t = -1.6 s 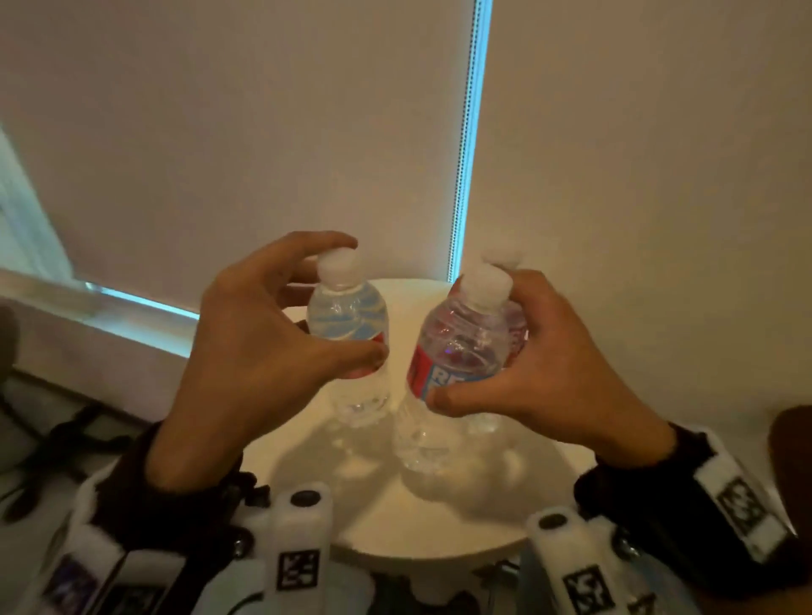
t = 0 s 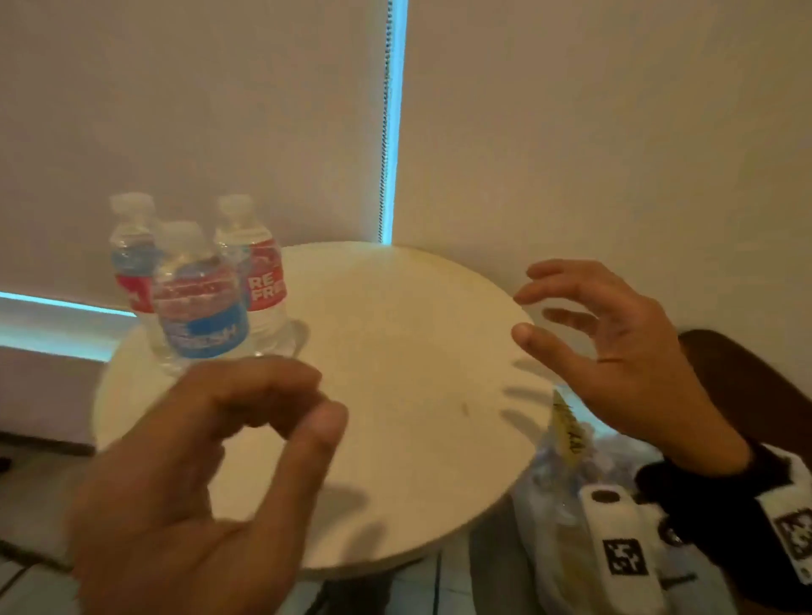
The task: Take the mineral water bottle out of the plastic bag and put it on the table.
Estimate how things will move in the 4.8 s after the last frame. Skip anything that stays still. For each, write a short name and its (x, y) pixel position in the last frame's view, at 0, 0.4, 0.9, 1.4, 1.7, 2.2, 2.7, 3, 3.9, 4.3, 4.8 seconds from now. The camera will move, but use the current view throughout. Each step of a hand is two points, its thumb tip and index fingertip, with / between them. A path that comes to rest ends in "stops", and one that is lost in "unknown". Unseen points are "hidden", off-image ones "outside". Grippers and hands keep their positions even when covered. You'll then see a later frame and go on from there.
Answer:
small water bottle: (622, 499) (622, 499) (623, 486) (634, 521) (658, 508) (564, 381) (281, 360) (279, 352) (284, 362) stops
small water bottle: (656, 520) (656, 520) (653, 517) (684, 548) (746, 509) (668, 301) (364, 314) (344, 305) (342, 294) stops
right hand: (517, 330)/(511, 302) (702, 504)/(712, 492) (649, 526)/(683, 490) (660, 543)/(691, 524) (735, 518)/(795, 462) (684, 325)/(766, 205) (345, 305)/(359, 227) (316, 294)/(327, 216) (670, 446)/(683, 427) (619, 513)/(628, 500) (586, 481)/(598, 456)

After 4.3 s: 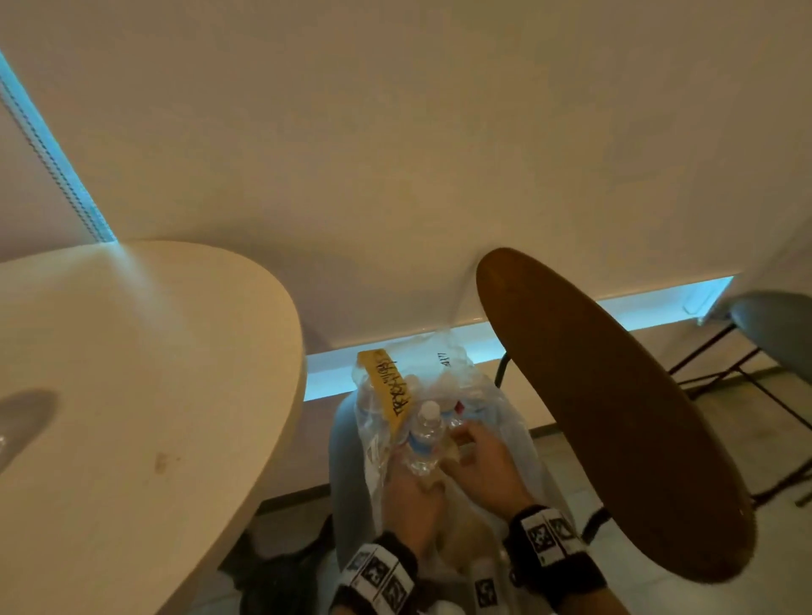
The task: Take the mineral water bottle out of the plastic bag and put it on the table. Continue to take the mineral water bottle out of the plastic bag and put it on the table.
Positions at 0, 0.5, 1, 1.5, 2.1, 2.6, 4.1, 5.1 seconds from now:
small water bottle: hidden (396, 439) (399, 437) (444, 440) (421, 378) outside outside outside
small water bottle: (425, 437) (433, 429) (441, 446) (512, 455) (535, 320) (118, 291) outside outside
left hand: (438, 470)/(436, 442) (417, 442)/(404, 429) (410, 434)/(395, 419) (468, 445)/(455, 413) (477, 395)/(421, 306) outside (412, 458)/(400, 430) (466, 410)/(453, 398)
right hand: (443, 459)/(446, 444) (415, 437)/(426, 404) (425, 457)/(445, 430) (487, 470)/(514, 436) (533, 336)/(560, 234) (77, 273)/(91, 168) (436, 348)/(447, 324) (457, 415)/(480, 409)

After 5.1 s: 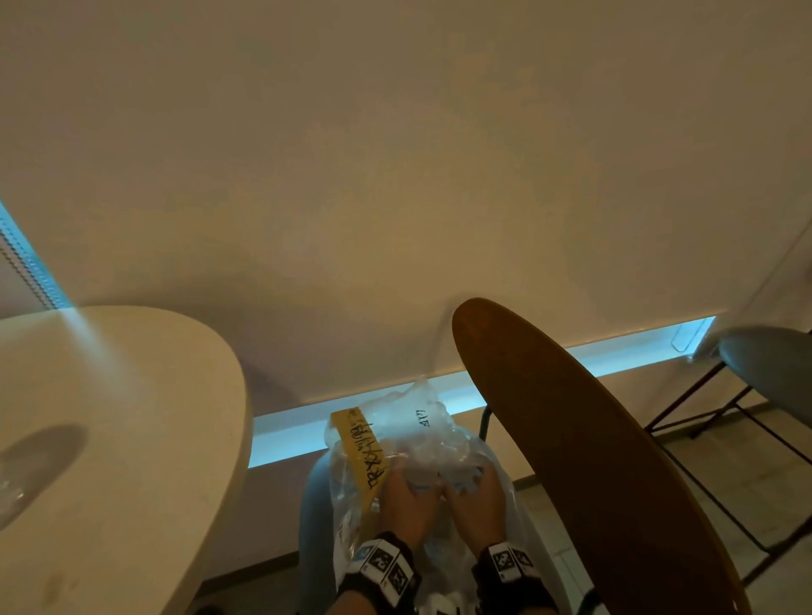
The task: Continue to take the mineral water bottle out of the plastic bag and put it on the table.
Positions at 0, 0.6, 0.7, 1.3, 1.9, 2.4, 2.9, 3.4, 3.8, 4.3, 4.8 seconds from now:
small water bottle: (419, 477) (415, 516) (414, 524) (379, 545) outside outside outside stops
small water bottle: (462, 472) (442, 489) (445, 499) (468, 512) (211, 368) (4, 416) outside stops
small water bottle: hidden hidden hidden hidden hidden hidden hidden hidden (370, 495) (359, 469) (367, 476)
small water bottle: hidden hidden hidden hidden hidden hidden hidden hidden hidden (386, 461) (400, 480)
right hand: (434, 481)/(460, 470) (426, 507)/(447, 476) (421, 516)/(446, 488) (443, 532)/(474, 494) (168, 389)/(222, 313) outside outside/(21, 325) (374, 468)/(385, 457) (407, 525)/(408, 498) (383, 477)/(386, 443) (377, 487)/(396, 469)

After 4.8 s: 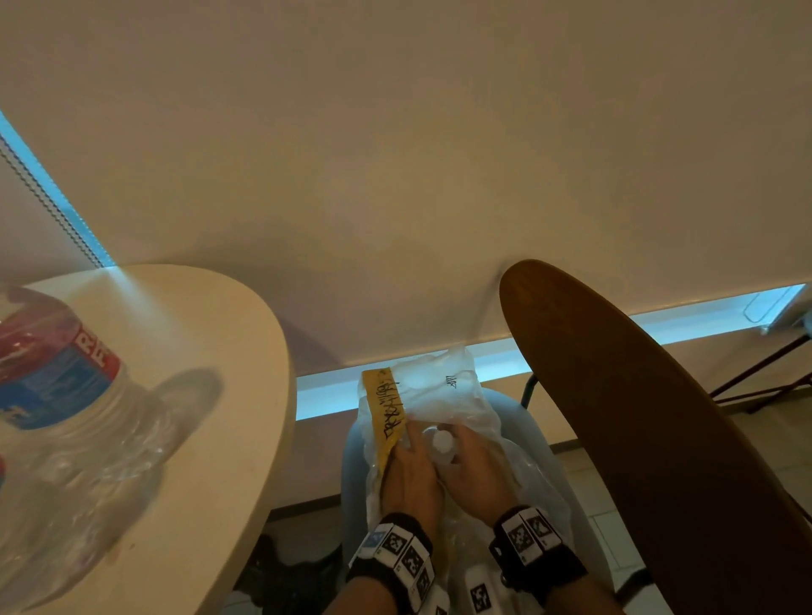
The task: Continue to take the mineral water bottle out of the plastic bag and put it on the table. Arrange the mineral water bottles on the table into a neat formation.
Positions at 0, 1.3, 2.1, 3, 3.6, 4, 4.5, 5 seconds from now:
small water bottle: (409, 441) hidden hidden outside outside outside stops
small water bottle: (441, 446) hidden hidden outside outside outside stops

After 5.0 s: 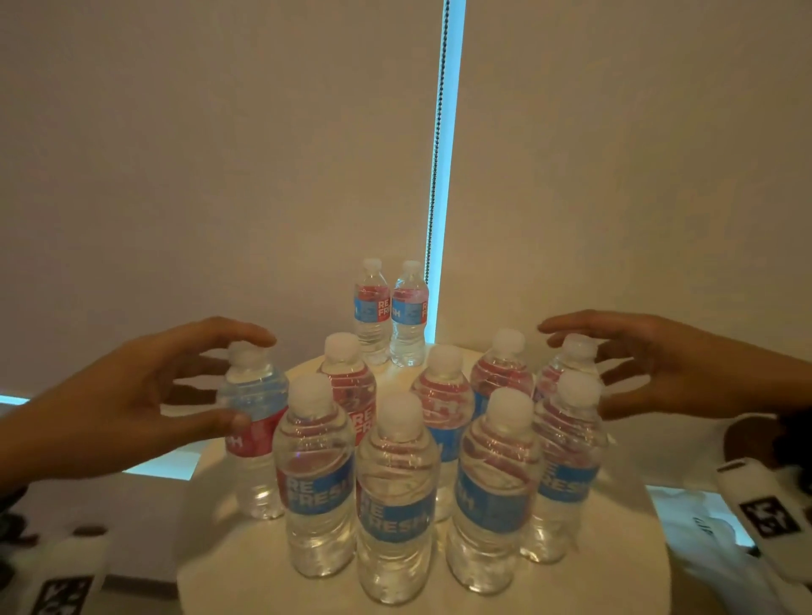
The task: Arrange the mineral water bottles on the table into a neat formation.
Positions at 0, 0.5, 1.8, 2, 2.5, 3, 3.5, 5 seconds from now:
small water bottle: (255, 429) (270, 369) (451, 294) (451, 292) (452, 309) stops
small water bottle: (349, 393) (349, 393) (349, 393) (349, 393) (349, 393) (349, 393) (348, 390) (369, 330)
small water bottle: (501, 374) (501, 374) (501, 374) (501, 374) (501, 374) (501, 374) (504, 369) (411, 328)
small water bottle: (567, 368) (566, 357) (482, 309) (481, 308) (483, 307) stops
left hand: (244, 429)/(269, 345) (276, 384)/(287, 309) (462, 311)/(462, 267) (462, 310)/(461, 266) (458, 298)/(458, 250) (373, 264)/(370, 249) (331, 387)/(366, 348) (380, 291)/(378, 286)
right hand: (592, 421)/(539, 327) (568, 385)/(543, 328) (478, 312)/(474, 276) (477, 313)/(473, 274) (477, 314)/(480, 263) (542, 291)/(539, 265) (518, 394)/(474, 338) (404, 318)/(407, 288)

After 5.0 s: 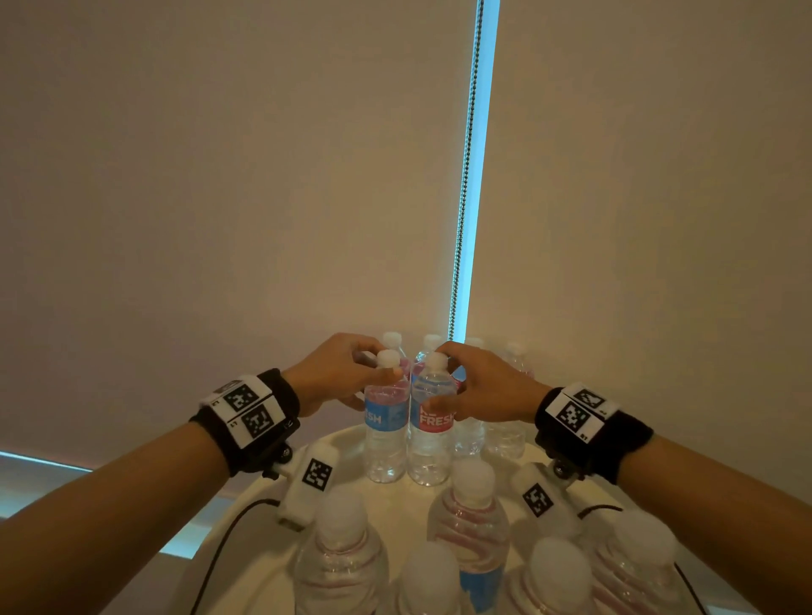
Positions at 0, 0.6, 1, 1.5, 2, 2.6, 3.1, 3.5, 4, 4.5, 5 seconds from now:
small water bottle: (341, 564) (341, 564) (341, 564) (341, 564) (326, 605) (398, 422) (477, 416) (482, 418) (482, 414) (489, 418) (489, 418)
small water bottle: (634, 568) (634, 568) (634, 568) (634, 568) outside (599, 447) (542, 430) (529, 423) stops
left hand: (399, 372)/(398, 364) (399, 369)/(397, 360) (352, 345)/(353, 340) (317, 614)/(359, 479) outside/(356, 511) (414, 426)/(415, 349) (496, 424)/(493, 364) (507, 411)/(499, 357) (504, 409)/(495, 353) (495, 403)/(485, 339) (385, 437)/(391, 410)
right hand: (425, 403)/(428, 367) (424, 402)/(426, 359) (504, 374)/(497, 354) (711, 595)/(657, 470) outside/(628, 526) (601, 461)/(604, 364) (536, 422)/(540, 356) (519, 416)/(525, 358) (516, 414)/(522, 353) (529, 417)/(547, 348) (671, 465)/(655, 381)

